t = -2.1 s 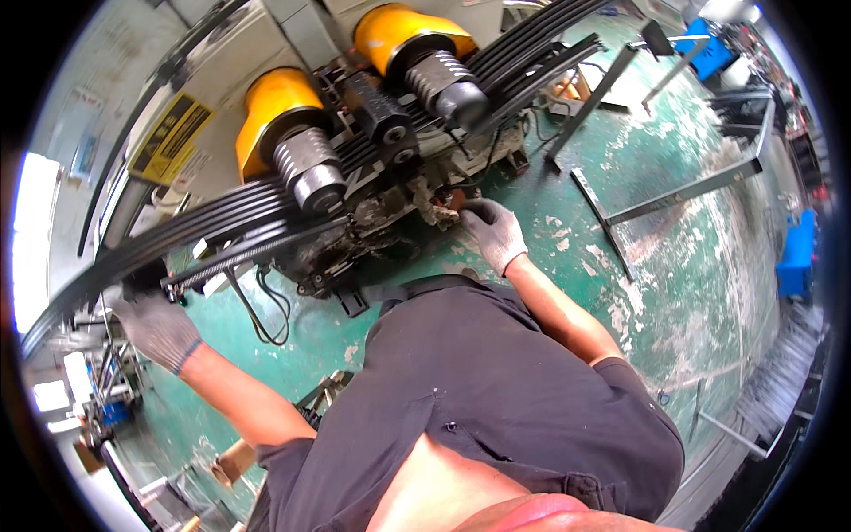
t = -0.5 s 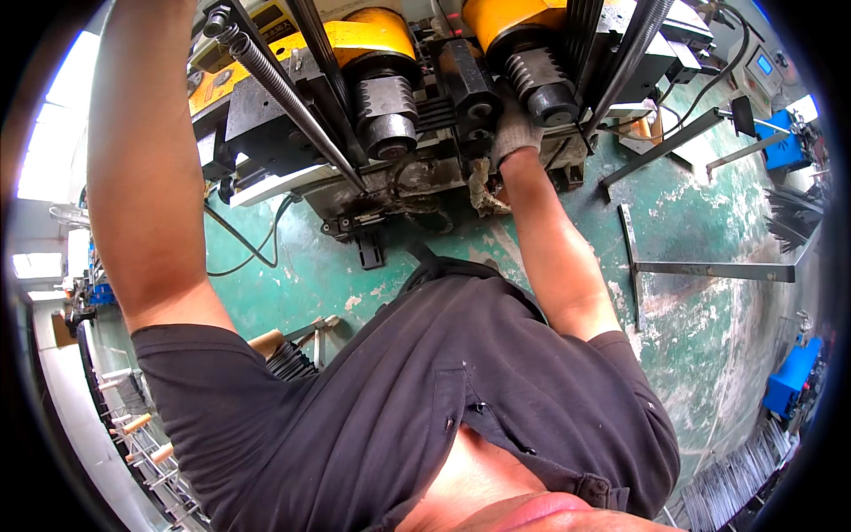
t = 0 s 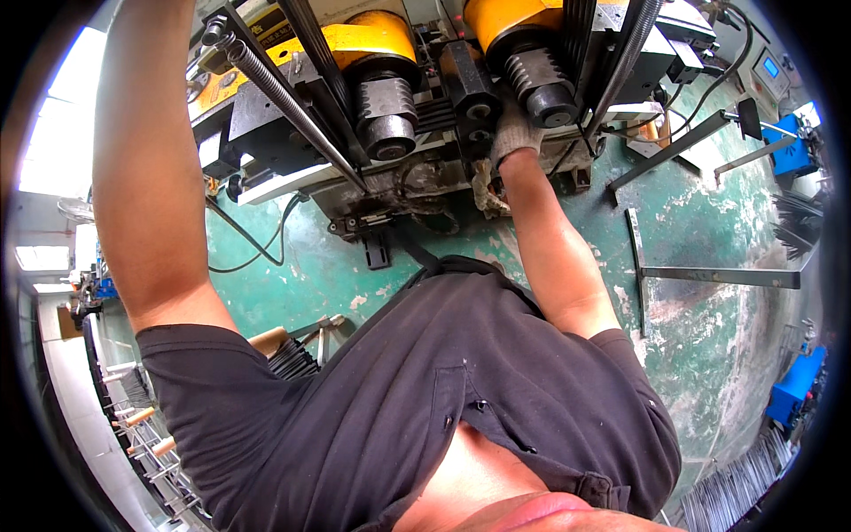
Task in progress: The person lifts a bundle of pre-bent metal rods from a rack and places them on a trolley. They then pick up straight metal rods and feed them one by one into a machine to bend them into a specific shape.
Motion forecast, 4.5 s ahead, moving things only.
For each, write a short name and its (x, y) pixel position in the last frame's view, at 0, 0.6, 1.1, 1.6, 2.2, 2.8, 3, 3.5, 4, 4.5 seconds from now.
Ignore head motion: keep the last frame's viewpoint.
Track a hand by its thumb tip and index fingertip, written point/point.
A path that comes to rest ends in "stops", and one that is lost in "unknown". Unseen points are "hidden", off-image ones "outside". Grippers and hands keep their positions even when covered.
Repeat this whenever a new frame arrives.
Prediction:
bundle of black metal rods: (452, 114) (455, 124) (464, 126) (473, 126) (569, 193) (777, 312) (795, 313) (805, 291) hidden hidden
right hand: (503, 97)/(503, 78) (496, 100)/(495, 94) (490, 102)/(494, 96) (473, 108)/(497, 96) (543, 163)/(539, 157) (782, 295)/(778, 295) (809, 286)/(809, 290) (779, 249)/(785, 248) (554, 294)/(556, 279) (359, 402)/(340, 385)

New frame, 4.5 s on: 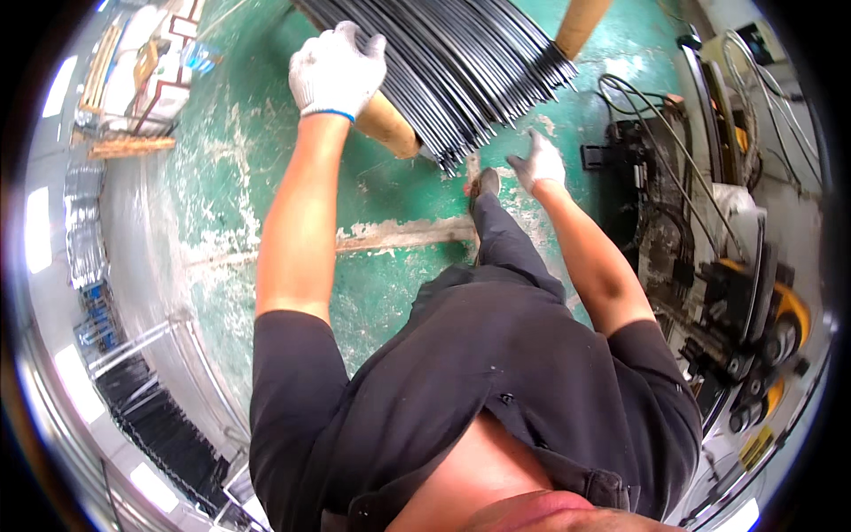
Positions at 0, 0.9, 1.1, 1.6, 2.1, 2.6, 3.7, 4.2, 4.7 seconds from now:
bundle of black metal rods: hidden hidden hidden (408, 43) (408, 45) (491, 163) (674, 242) (705, 267) (710, 288)
left hand: (378, 40)/(353, 38) (357, 57)/(351, 49) (356, 55)/(351, 47) (373, 48)/(373, 39) (449, 134)/(450, 133) (453, 80)/(472, 89) (786, 160)/(791, 162) (767, 142)/(764, 152) (759, 121)/(762, 136)
right hand: (513, 157)/(534, 134) (433, 131)/(448, 125) (438, 131)/(449, 124) (450, 91)/(475, 97) (495, 135)/(517, 135) (591, 331)/(601, 333) (691, 413)/(692, 405) (743, 352)/(738, 350) (726, 336)/(721, 332)

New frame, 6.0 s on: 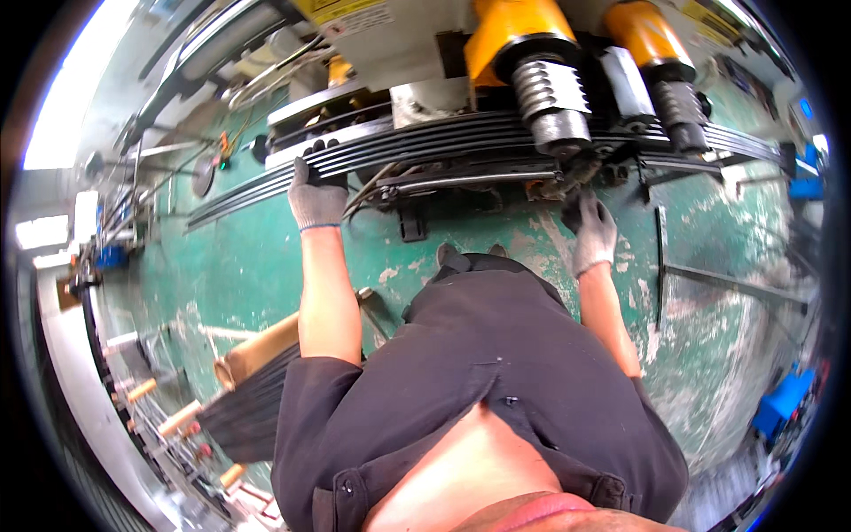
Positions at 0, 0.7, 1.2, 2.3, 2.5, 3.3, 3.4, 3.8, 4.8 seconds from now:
bundle of black metal rods: (512, 133) (481, 127) (414, 141) (519, 152) (519, 152) (519, 152) (519, 152) (519, 152) (586, 107)
left hand: (296, 160)/(309, 148) (275, 171)/(294, 150) (190, 219)/(202, 206) (249, 229)/(264, 220) (401, 217)/(396, 213) (433, 222)/(441, 218) (425, 230)/(435, 227) (364, 212)/(381, 204) outside
right hand: (592, 192)/(577, 196) (580, 227)/(577, 227) (576, 305)/(569, 314) (577, 257)/(576, 266) (582, 245)/(588, 259) (646, 454)/(657, 378) (651, 458)/(664, 390) (618, 194)/(614, 203) (625, 122)/(616, 111)

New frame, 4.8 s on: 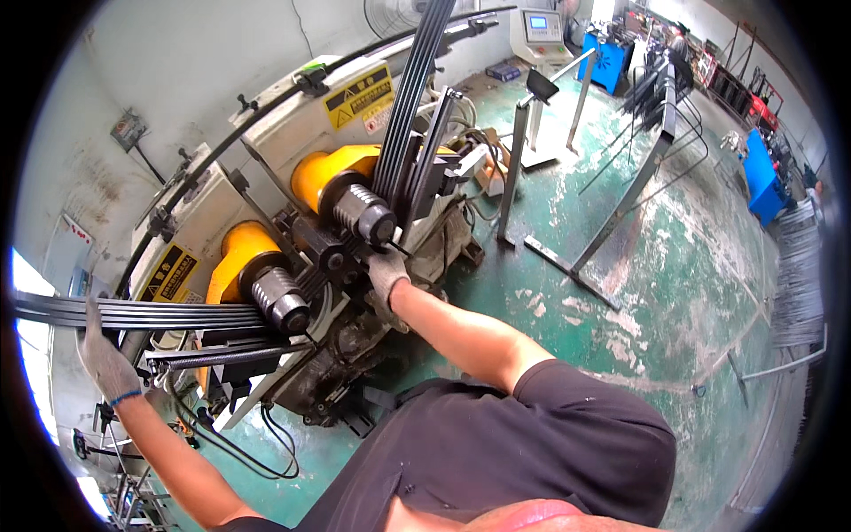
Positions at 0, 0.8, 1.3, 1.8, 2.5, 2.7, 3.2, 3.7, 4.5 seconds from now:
bundle of black metal rods: (326, 270) (322, 274) (325, 276) (331, 272) (329, 283) (327, 285) (324, 287) (330, 275) (668, 169)
left hand: (88, 300)/(100, 294) (127, 123)/(131, 116) (128, 124)/(127, 112) unknown
right hand: (364, 248)/(360, 244) (342, 234)/(343, 227) (352, 242)/(347, 228) (345, 234)/(347, 224) (350, 244)/(349, 241) (345, 249)/(344, 244) (350, 256)/(336, 247) (347, 244)/(347, 238) (661, 136)/(663, 139)

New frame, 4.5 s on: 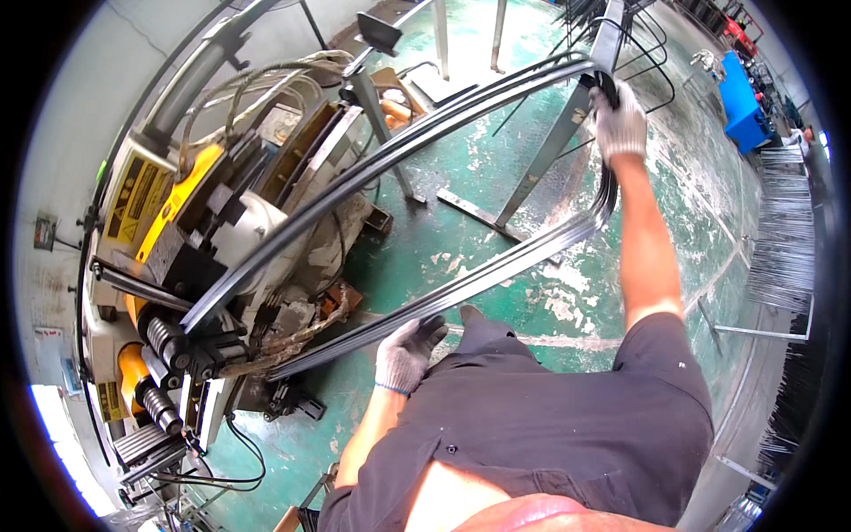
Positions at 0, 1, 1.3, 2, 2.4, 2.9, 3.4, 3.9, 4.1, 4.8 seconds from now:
bundle of black metal rods: hidden hidden hidden hidden outside outside outside outside (386, 531) (294, 519)
left hand: (410, 326)/(421, 314) (390, 440)/(385, 435) (419, 514)/(416, 512) outside outside outside outside outside outside outside
right hand: (594, 88)/(601, 90) (455, 329)/(450, 314) (374, 431)/(362, 419) outside outside/(384, 529) outside outside/(368, 529) (386, 461)/(376, 449) (384, 456)/(381, 455) (350, 413)/(342, 409)

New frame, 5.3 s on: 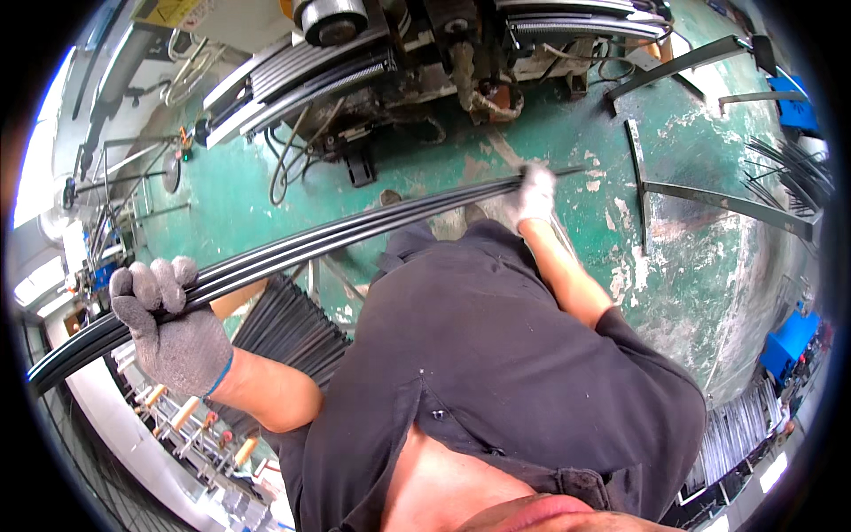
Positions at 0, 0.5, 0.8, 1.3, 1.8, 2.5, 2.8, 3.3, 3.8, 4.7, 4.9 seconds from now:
bundle of black metal rods: (312, 243) (298, 127) (296, 88) (358, 41) (360, 41) (370, 38) (361, 50) (293, 73) (308, 78) (382, 67) (392, 70)
left hand: (117, 308)/(131, 285) (142, 181)/(155, 165) (156, 158)/(168, 145) (205, 132)/(217, 119) (199, 123)/(209, 109) (195, 131)/(202, 116) (199, 135)/(208, 120) (173, 164)/(182, 145) (146, 211)/(155, 195) (146, 208)/(151, 199) (142, 219)/(150, 204)
right hand: (510, 185)/(519, 173) (533, 103)/(534, 89) (483, 28)/(490, 27) (471, 4)/(480, 27) outside/(505, 23) (487, 21)/(494, 47) (488, 97)/(487, 122) (504, 150)/(508, 167) (511, 218)/(516, 231) (499, 240)/(504, 248) (500, 222)/(506, 230)

